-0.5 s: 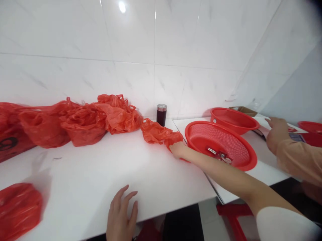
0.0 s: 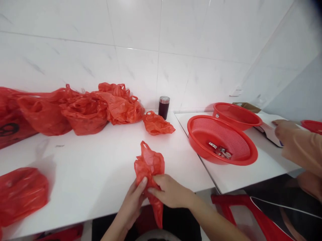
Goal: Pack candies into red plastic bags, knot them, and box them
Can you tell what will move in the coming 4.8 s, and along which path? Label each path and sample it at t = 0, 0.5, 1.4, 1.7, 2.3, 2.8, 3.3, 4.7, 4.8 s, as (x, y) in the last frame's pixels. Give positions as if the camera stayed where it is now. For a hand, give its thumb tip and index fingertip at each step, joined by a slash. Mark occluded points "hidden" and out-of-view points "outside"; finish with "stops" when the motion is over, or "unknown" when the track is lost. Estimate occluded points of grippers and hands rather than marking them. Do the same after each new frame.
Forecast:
red plastic bag: (150, 173) (152, 170) (151, 172) (153, 172) (151, 165) (155, 162) (159, 166) (162, 181) (162, 181)
red plastic colander basket: (221, 140) (221, 140) (221, 140) (221, 140) (221, 140) (221, 140) (221, 140) (209, 146) (209, 145)
handful of wrapped candies: (220, 151) (220, 151) (220, 151) (220, 151) (220, 151) (220, 151) (220, 151) (193, 146) (194, 146)
left hand: (145, 178)/(152, 175) (113, 184)/(118, 182) (128, 170)/(129, 170) (131, 170)/(137, 163) (122, 168)/(118, 164) (152, 166)/(152, 166) (131, 170)/(144, 162) (134, 180)/(135, 166) (134, 180)/(135, 165)
right hand: (151, 190)/(149, 193) (175, 157)/(175, 157) (168, 158)/(165, 154) (167, 153)/(164, 149) (173, 173)/(166, 165) (159, 175)/(161, 179) (175, 171)/(167, 163) (198, 150)/(193, 148) (198, 148)/(194, 146)

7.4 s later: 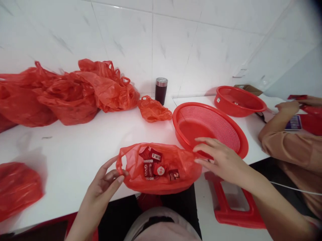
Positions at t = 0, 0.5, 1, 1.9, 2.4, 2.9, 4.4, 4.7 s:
red plastic bag: (159, 169) (158, 169) (149, 157) (128, 156) (129, 161) (135, 161) (138, 147) (136, 152)
left hand: (123, 173)/(118, 156) (123, 178)/(126, 173) (60, 150)/(57, 138) (123, 113)/(128, 131) (122, 149)/(128, 151) (113, 141)/(115, 154) (115, 143)/(114, 142) (106, 151)/(108, 159)
right hand: (197, 159)/(194, 154) (184, 175)/(177, 153) (209, 120)/(197, 100) (110, 116)/(98, 102) (128, 127)/(114, 120) (139, 137)/(149, 139) (154, 138)/(160, 135) (152, 138)/(160, 136)

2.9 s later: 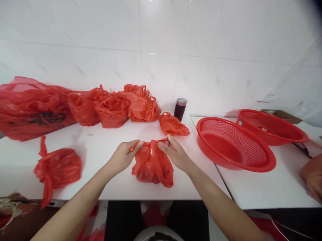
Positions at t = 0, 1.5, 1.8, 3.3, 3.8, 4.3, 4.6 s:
red plastic bag: (153, 164) (155, 155) (153, 159) hidden (85, 138) stops
knotted red bag of candies: (58, 169) (58, 169) (58, 169) (58, 169) (24, 198) outside hidden
left hand: (141, 143)/(140, 155) (136, 148)/(135, 147) (131, 152)/(130, 160) unknown
right hand: (161, 143)/(167, 147) (169, 150)/(175, 149) (168, 150)/(176, 149) (172, 148)/(174, 148) (171, 148)/(174, 149) (170, 148)/(172, 149) (175, 158)/(174, 160)

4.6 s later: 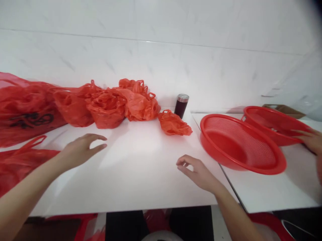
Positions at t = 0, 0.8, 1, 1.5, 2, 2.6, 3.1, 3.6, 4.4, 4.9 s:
red plastic bag: (173, 125) (173, 125) (173, 125) (173, 125) (160, 143) (137, 153) (115, 153) (150, 200) hidden hidden
small crumpled red plastic bag: hidden hidden hidden hidden hidden hidden (177, 141) (167, 122) stops
red plastic colander basket: (277, 125) (277, 125) outside (251, 146) (251, 146) (251, 146) (251, 146) (251, 146) (255, 149) (259, 154)
right hand: (180, 163)/(179, 165) (246, 164)/(245, 157) (284, 179)/(301, 175) (203, 139)/(201, 132) (147, 175)/(149, 167) unknown

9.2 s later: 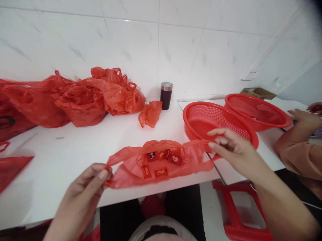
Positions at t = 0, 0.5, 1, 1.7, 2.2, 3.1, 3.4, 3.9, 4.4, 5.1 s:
red plastic bag: (160, 164) (147, 170) (151, 165) (148, 164) (154, 171) (120, 149) (123, 160) (129, 159) (135, 159) (141, 153)
handful of red wrapped candies: (163, 157) (163, 157) (152, 157) (153, 156) (153, 156) hidden hidden hidden hidden hidden
left hand: (108, 172)/(105, 172) (123, 174)/(121, 163) (131, 168)/(129, 148) (125, 168)/(125, 157) (111, 192)/(109, 196) (136, 127)/(138, 116) (124, 113)/(126, 129) (119, 148)/(129, 150) (110, 157)/(114, 162) (127, 143)/(126, 144)
right hand: (209, 144)/(206, 136) (168, 159)/(163, 163) (162, 161)/(158, 152) (169, 151)/(162, 142) (200, 148)/(193, 137) (110, 95)/(107, 94) (127, 117)/(124, 114) (133, 128)/(125, 125) (159, 130)/(163, 138) (155, 138)/(156, 140)

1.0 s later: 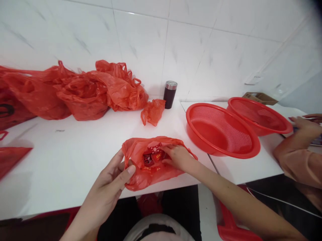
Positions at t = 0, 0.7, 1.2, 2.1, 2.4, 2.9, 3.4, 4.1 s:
red plastic bag: (153, 163) (152, 161) (158, 169) (129, 144) (128, 156) (134, 155) (137, 156) (142, 151)
left hand: (135, 164)/(133, 144) (129, 164)/(129, 153) (114, 188)/(111, 192) (146, 122)/(146, 111) (133, 107)/(133, 125) (124, 144)/(135, 147) (113, 153)/(116, 158) (128, 139)/(127, 141)
right hand: (164, 160)/(159, 150) (173, 150)/(166, 140) (206, 148)/(199, 136) (126, 84)/(123, 83) (135, 111)/(132, 108) (139, 124)/(131, 120) (164, 128)/(166, 137) (156, 136)/(158, 138)

